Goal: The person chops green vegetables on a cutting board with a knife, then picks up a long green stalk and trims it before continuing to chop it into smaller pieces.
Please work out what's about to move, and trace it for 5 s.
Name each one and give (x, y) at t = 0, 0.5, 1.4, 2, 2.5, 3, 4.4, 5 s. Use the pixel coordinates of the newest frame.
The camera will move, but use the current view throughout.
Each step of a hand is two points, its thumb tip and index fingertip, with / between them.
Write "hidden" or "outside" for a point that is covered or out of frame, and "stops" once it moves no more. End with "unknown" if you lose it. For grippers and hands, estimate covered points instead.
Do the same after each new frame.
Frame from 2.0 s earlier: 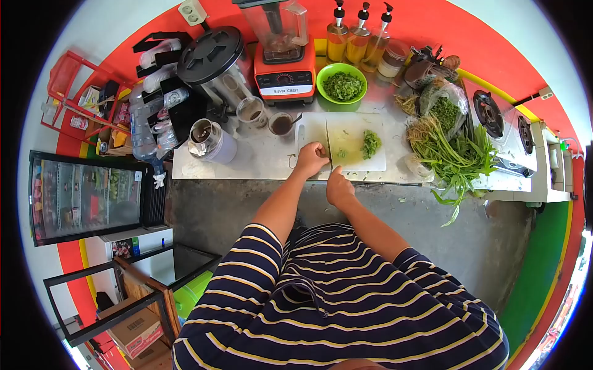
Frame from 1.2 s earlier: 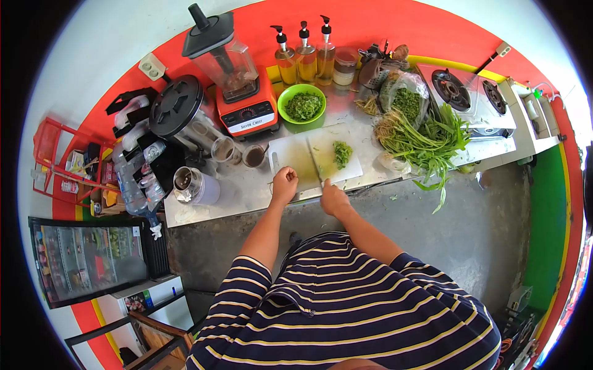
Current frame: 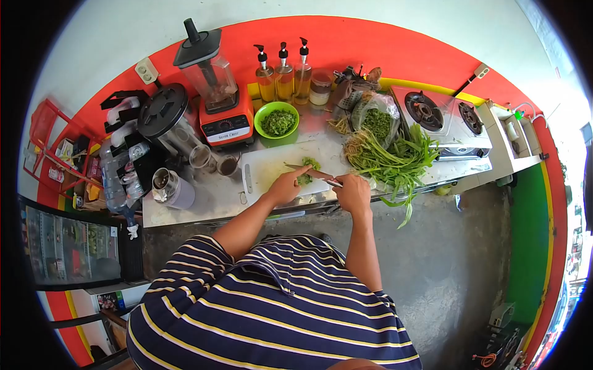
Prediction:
kitchen knife: (317, 174) (322, 167) (314, 170) (310, 163) (301, 175) (342, 163) (389, 133) (382, 123)
long green stalk: hidden hidden hidden hidden hidden hidden (366, 142) (325, 151)
left hand: (296, 187)/(311, 164) (286, 182)/(291, 154) (294, 184)/(309, 160) (290, 167)/(294, 156) (268, 165)/(281, 160) (295, 154)/(296, 152) (354, 132)/(350, 130) (292, 120)/(296, 117)
right hand: (336, 188)/(337, 178) (339, 180)/(342, 177) (330, 175)/(331, 188) (330, 175)/(329, 181) (315, 189)/(316, 185) (351, 178)/(354, 172) (397, 158)/(397, 154) (390, 142)/(388, 143)

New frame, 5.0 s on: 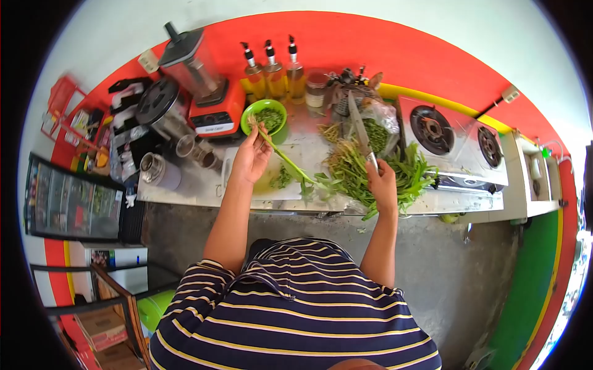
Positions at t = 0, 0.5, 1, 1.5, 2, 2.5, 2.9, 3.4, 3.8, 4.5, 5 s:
kitchen knife: (362, 137) (289, 140) (214, 164) (217, 163) (234, 155) (319, 137) (327, 132) (287, 131) (257, 142) (241, 141) (232, 159)
long green stalk: (287, 161) (213, 182) (211, 192) (218, 196) (232, 187) (250, 164) (258, 147) (249, 149) (244, 157) (220, 165) (227, 182)
left hand: (254, 125)/(261, 122) (197, 150)/(207, 140) (210, 170)/(214, 167) (219, 175)/(224, 172) (237, 164)/(240, 162) (256, 144)/(262, 137) (244, 134)/(249, 124) (225, 135)/(222, 126) (216, 142)/(212, 138) (190, 174)/(186, 172) (221, 193)/(221, 191)
right hand: (368, 161)/(367, 161) (295, 162)/(294, 162) (232, 179)/(231, 175) (225, 180)/(227, 167) (241, 171)/(242, 174) (321, 138)/(317, 144) (329, 129)/(325, 135) (299, 148)/(297, 135) (267, 165)/(274, 143) (242, 164)/(245, 163) (238, 173)/(241, 165)

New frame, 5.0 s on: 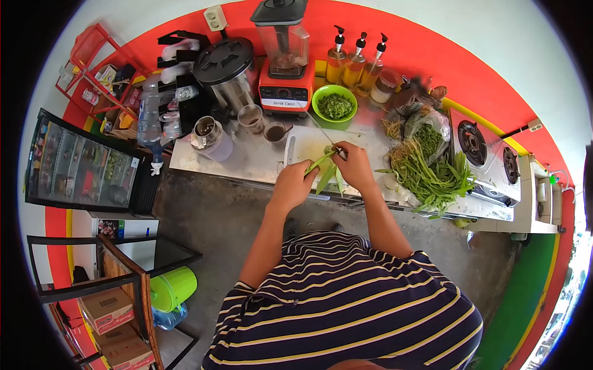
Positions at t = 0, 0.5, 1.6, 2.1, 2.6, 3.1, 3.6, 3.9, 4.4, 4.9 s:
kitchen knife: (328, 139) (397, 147) (387, 150) (369, 121) (335, 105) (283, 132) (288, 128) (281, 126) (274, 130) (331, 142)
long green stalk: (321, 161) (388, 172) (373, 174) (351, 151) (316, 126) (300, 131) (299, 137) (296, 137) (289, 150) (262, 159)
left hand: (317, 171)/(312, 169) (334, 184)/(339, 174) (310, 151)/(308, 150) (324, 149)/(321, 142) (307, 140)/(315, 140) (294, 135)/(301, 132) (295, 143)/(299, 139) (293, 144)/(294, 139) (289, 147)/(292, 145) (260, 158)/(262, 155)
right hand: (335, 153)/(336, 146) (397, 168)/(403, 158) (386, 168)/(391, 158) (366, 145)/(369, 133) (339, 129)/(344, 113) (306, 139)/(306, 118) (299, 146)/(302, 124) (292, 146)/(296, 125) (290, 149)/(290, 132) (330, 140)/(326, 142)

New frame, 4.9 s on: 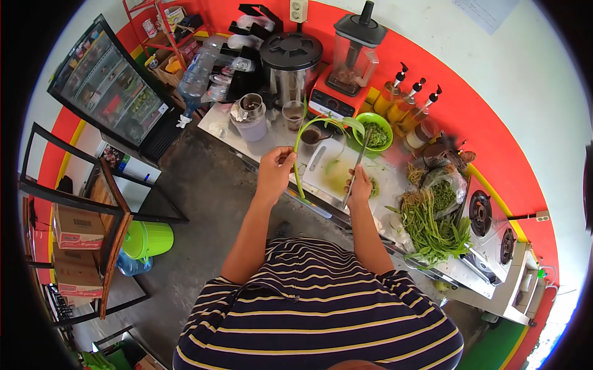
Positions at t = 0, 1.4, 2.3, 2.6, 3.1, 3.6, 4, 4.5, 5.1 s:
kitchen knife: (359, 165) (365, 161) (272, 151) (262, 144) (255, 160) (297, 139) (348, 158) (339, 167) (355, 165)
long green stalk: (296, 153) (344, 149) (279, 161) (266, 160) (255, 148) (267, 154) (271, 147) (271, 156) (329, 149)
left hand: (295, 151)/(297, 149) (338, 162)/(342, 157) (279, 165)/(285, 162) (264, 164)/(269, 158) (261, 163)/(263, 157) (276, 159)/(280, 154) (268, 157)/(275, 150) (268, 156)/(274, 145) (318, 155)/(323, 154)
right hand: (359, 162)/(354, 163) (365, 178)/(365, 157) (284, 166)/(280, 144) (273, 160)/(269, 143) (269, 169)/(265, 140) (297, 152)/(298, 137) (350, 156)/(342, 158) (343, 164)/(336, 167) (364, 181)/(366, 157)

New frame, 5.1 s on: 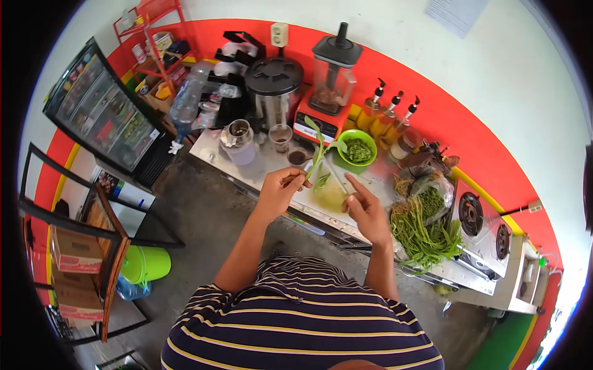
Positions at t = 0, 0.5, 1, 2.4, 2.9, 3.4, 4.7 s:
kitchen knife: (338, 181) (322, 188) (336, 157) (355, 197) (349, 178) (312, 175) (356, 161)
long green stalk: (313, 168) (321, 181) (286, 183) (295, 180) (287, 175) (310, 180) (283, 184)
left hand: (303, 176)/(308, 174) (316, 192)/(318, 186) (276, 190)/(279, 186) (294, 174)/(299, 173) (284, 178)/(289, 178) (307, 182)/(312, 179) (283, 182)/(286, 180)
right hand: (347, 196)/(348, 173) (330, 201)/(333, 177) (336, 173)/(339, 162) (360, 192)/(350, 197) (351, 186)/(343, 184) (326, 193)/(322, 176) (351, 168)/(352, 157)

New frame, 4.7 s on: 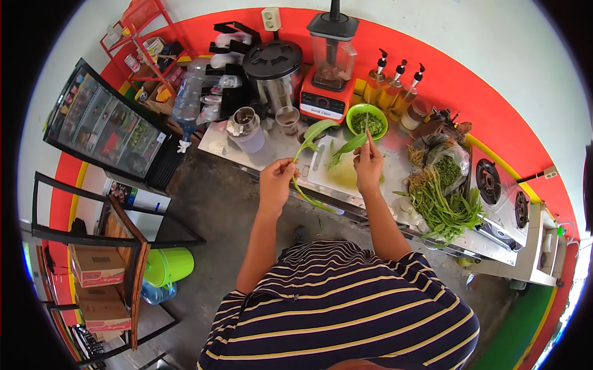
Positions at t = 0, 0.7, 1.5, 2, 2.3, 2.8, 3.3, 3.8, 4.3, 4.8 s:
kitchen knife: (368, 134) (333, 166) (385, 148) (364, 145) (356, 150) (324, 148) (346, 169) (336, 171) (364, 197) (375, 199)
long green stalk: (296, 165) (264, 174) (326, 155) (352, 164) (348, 164) (331, 168) (272, 193) (269, 196) (302, 199) (322, 187)
left hand: (295, 162)/(298, 160) (262, 179)/(266, 175) (323, 155)/(326, 153) (350, 164)/(352, 161) (347, 168)/(349, 164) (328, 163)/(330, 162) (274, 180)/(275, 177) (270, 182)/(271, 181) (325, 175)/(327, 171) (348, 170)/(351, 163)
right hand: (363, 141)/(363, 130) (335, 158)/(324, 165) (389, 155)/(378, 152) (369, 166)/(366, 150) (362, 167)/(357, 152) (339, 164)/(335, 152) (349, 163)/(345, 170) (336, 164)/(334, 172) (370, 197)/(365, 207) (378, 201)/(373, 211)

